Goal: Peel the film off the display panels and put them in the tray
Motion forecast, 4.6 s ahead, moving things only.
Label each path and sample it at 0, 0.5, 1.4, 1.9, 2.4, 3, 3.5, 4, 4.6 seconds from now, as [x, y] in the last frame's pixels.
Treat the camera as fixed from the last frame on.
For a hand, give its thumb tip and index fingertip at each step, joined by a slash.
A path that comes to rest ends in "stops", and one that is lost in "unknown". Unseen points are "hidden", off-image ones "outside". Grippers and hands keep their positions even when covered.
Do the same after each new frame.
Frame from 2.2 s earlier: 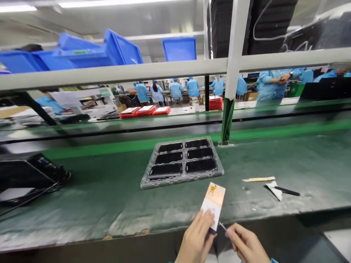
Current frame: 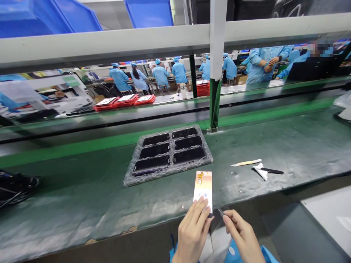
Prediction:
left hand: [208, 215]/[211, 209] [208, 217]/[212, 211] [208, 224]/[213, 218] stops
right hand: [222, 217]/[219, 221] [215, 215]/[215, 223] [212, 212]/[215, 225] [214, 215]/[213, 226] [212, 215]/[214, 226] [211, 213]/[214, 224] stops

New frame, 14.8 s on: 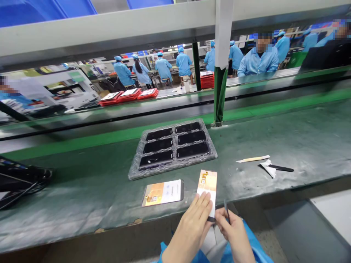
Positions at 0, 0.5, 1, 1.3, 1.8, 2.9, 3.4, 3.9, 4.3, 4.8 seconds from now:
orange and white display panel: [163, 193] [163, 193] [163, 193] [163, 193] [163, 193] [165, 205] [152, 163] [155, 160] stops
metal tweezers: [227, 213] [226, 213] [227, 218] [226, 218] [225, 217] hidden hidden [222, 218] [227, 218] [225, 218]
left hand: [206, 216]/[216, 200] [205, 216]/[216, 200] [205, 216]/[214, 203] [206, 216]/[214, 203] [206, 216]/[214, 203] [171, 214]/[175, 195] [150, 168]/[161, 159] [168, 175]/[173, 164] [210, 218]/[214, 201] [206, 215]/[213, 201]
right hand: [214, 211]/[213, 221] [212, 209]/[215, 220] [228, 223]/[224, 222] [229, 221]/[223, 219] [230, 219]/[222, 219] unknown

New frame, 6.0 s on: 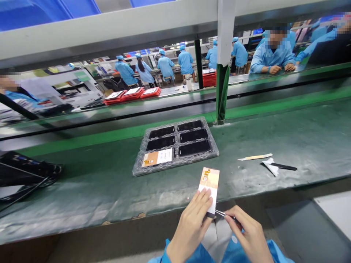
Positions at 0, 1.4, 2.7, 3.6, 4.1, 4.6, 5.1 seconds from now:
right hand: [226, 218]/[223, 222] [227, 214]/[226, 221] [224, 210]/[227, 223] [226, 216]/[223, 217] [229, 214]/[224, 215] [223, 209]/[226, 222] [222, 208]/[222, 219]

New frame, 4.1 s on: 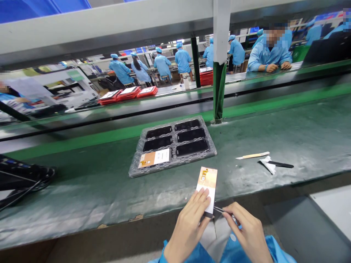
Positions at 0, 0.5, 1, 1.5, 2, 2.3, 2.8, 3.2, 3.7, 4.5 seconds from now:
left hand: [207, 211]/[212, 198] [206, 211]/[213, 198] [206, 212]/[212, 197] [206, 211]/[213, 197] [206, 212]/[213, 197] [206, 211]/[213, 197] [207, 211]/[213, 198] [207, 212]/[213, 198] [203, 211]/[210, 200] [202, 211]/[207, 208]
right hand: [226, 213]/[222, 215] [221, 208]/[225, 221] [220, 207]/[220, 218] [221, 207]/[222, 219] [223, 211]/[222, 218] [223, 212]/[221, 215] [225, 211]/[222, 215] [226, 211]/[221, 212] [219, 209]/[223, 220] [219, 212]/[217, 214]

